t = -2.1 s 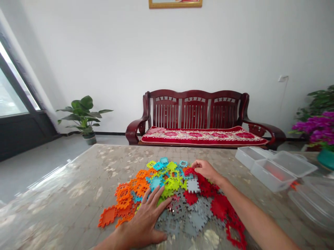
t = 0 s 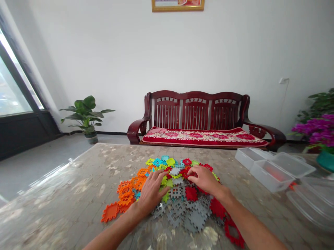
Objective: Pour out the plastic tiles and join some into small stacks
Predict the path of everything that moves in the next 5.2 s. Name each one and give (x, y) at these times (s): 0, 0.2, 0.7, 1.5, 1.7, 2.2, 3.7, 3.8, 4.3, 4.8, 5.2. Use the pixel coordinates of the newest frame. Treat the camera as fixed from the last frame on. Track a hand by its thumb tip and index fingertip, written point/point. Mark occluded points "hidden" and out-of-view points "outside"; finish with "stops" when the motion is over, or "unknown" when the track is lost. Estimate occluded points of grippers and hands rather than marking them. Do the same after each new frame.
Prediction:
pile of colorful plastic tiles: (175, 194) (171, 192) (172, 192) (174, 190) (172, 189) (170, 187) (171, 189) (171, 189) (171, 189) (170, 189) (165, 185)
left hand: (166, 188)/(168, 175) (175, 224)/(179, 197) (174, 221)/(181, 201) (177, 209)/(183, 203) (178, 206)/(182, 203) (183, 183)/(184, 182) (199, 206)/(198, 181) (201, 206)/(198, 181) (204, 203)/(202, 183) (205, 198)/(205, 182) (198, 182)/(199, 169)
right hand: (189, 178)/(187, 177) (193, 188)/(190, 183) (192, 204)/(185, 185) (199, 210)/(186, 193) (197, 202)/(185, 190) (194, 176)/(187, 172) (208, 182)/(209, 179) (207, 181)/(209, 180) (203, 179)/(204, 180) (206, 179)/(206, 179) (199, 166)/(198, 167)

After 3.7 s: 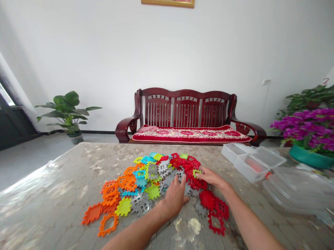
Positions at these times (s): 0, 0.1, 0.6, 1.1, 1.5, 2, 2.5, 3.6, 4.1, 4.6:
pile of colorful plastic tiles: (159, 186) (159, 186) (159, 186) (158, 186) (153, 182) (149, 180) (152, 182) (156, 181) (153, 180) (153, 179)
left hand: (186, 200)/(185, 177) (188, 200)/(186, 176) (191, 197)/(189, 178) (192, 193)/(192, 177) (186, 177)/(187, 165) (167, 170)/(168, 162) (178, 183)/(182, 174) (193, 197)/(192, 187) (187, 199)/(188, 193) (180, 170)/(181, 165)
right hand: (195, 177)/(196, 174) (195, 176)/(197, 176) (191, 174)/(191, 175) (193, 174)/(193, 175) (186, 162)/(186, 163) (177, 160)/(178, 160) (213, 210)/(201, 176) (205, 183)/(201, 170) (192, 162)/(194, 153) (192, 190)/(193, 170)

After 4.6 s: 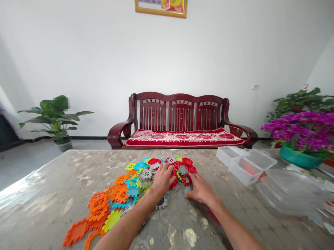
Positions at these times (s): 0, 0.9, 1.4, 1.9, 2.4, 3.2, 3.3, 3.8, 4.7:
pile of colorful plastic tiles: (146, 187) (145, 187) (143, 187) (144, 187) (144, 186) (150, 178) (151, 178) (151, 181) (154, 181)
left hand: (174, 176)/(176, 171) (178, 182)/(182, 166) (163, 216)/(171, 197) (151, 212)/(159, 199) (107, 247)/(113, 209) (104, 199)/(109, 192) (106, 193)/(112, 187) (140, 203)/(137, 176) (145, 188)/(150, 176)
right hand: (187, 197)/(188, 175) (191, 170)/(190, 158) (210, 209)/(203, 193) (200, 182)/(198, 176) (149, 200)/(146, 180) (121, 192)/(121, 190) (123, 186)/(121, 185) (152, 158)/(155, 153) (147, 167)/(147, 165)

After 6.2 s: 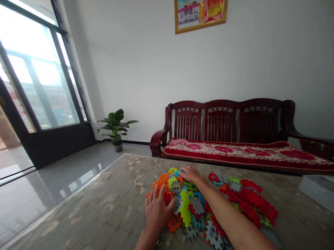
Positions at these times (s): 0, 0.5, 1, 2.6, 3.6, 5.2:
pile of colorful plastic tiles: (198, 204) (201, 211) (203, 212) (205, 213) (212, 220) (209, 221)
left hand: (171, 199)/(163, 186) (173, 199)/(165, 185) (170, 195)/(169, 188) outside/(233, 211) (245, 232)/(233, 202) outside/(252, 243)
right hand: (180, 173)/(180, 170) (173, 177)/(176, 180) (170, 185)/(172, 185) (240, 184)/(242, 182) (246, 196)/(248, 196) (255, 203)/(252, 195)

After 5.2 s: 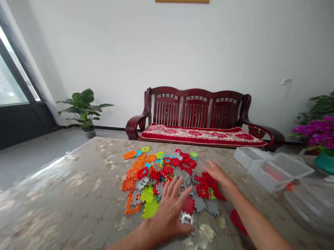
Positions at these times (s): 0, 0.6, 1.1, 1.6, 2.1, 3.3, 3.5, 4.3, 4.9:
pile of colorful plastic tiles: (167, 182) (168, 180) (166, 179) (161, 180) (166, 180) (163, 178) (162, 178) (158, 179) (158, 179)
left hand: (188, 227)/(190, 188) (194, 204)/(192, 182) (193, 185)/(191, 176) (159, 168)/(160, 158) (163, 207)/(164, 181) (190, 211)/(185, 182) (195, 205)/(189, 179) (192, 197)/(190, 175) (155, 172)/(161, 156)
right hand: (203, 167)/(203, 163) (196, 171)/(195, 175) (190, 168)/(191, 173) (167, 153)/(166, 157) (222, 206)/(221, 183) (209, 179)/(208, 176) (197, 178)/(197, 174) unknown

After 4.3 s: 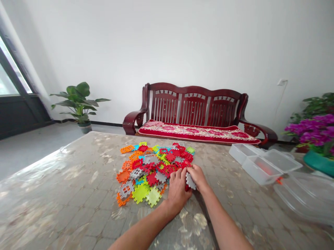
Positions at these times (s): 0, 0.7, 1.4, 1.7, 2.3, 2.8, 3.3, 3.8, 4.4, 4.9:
pile of colorful plastic tiles: (156, 172) (155, 172) (153, 175) (154, 174) (155, 175) (155, 174) (155, 175) (152, 178) (149, 177) (153, 172)
left hand: (188, 189)/(187, 169) (152, 165)/(158, 151) (138, 150)/(132, 144) (140, 152)/(137, 148) (142, 143)/(141, 144) (150, 150)/(148, 147) (152, 151)/(152, 149) (180, 180)/(177, 165) (171, 156)/(170, 151) (176, 151)/(176, 148)

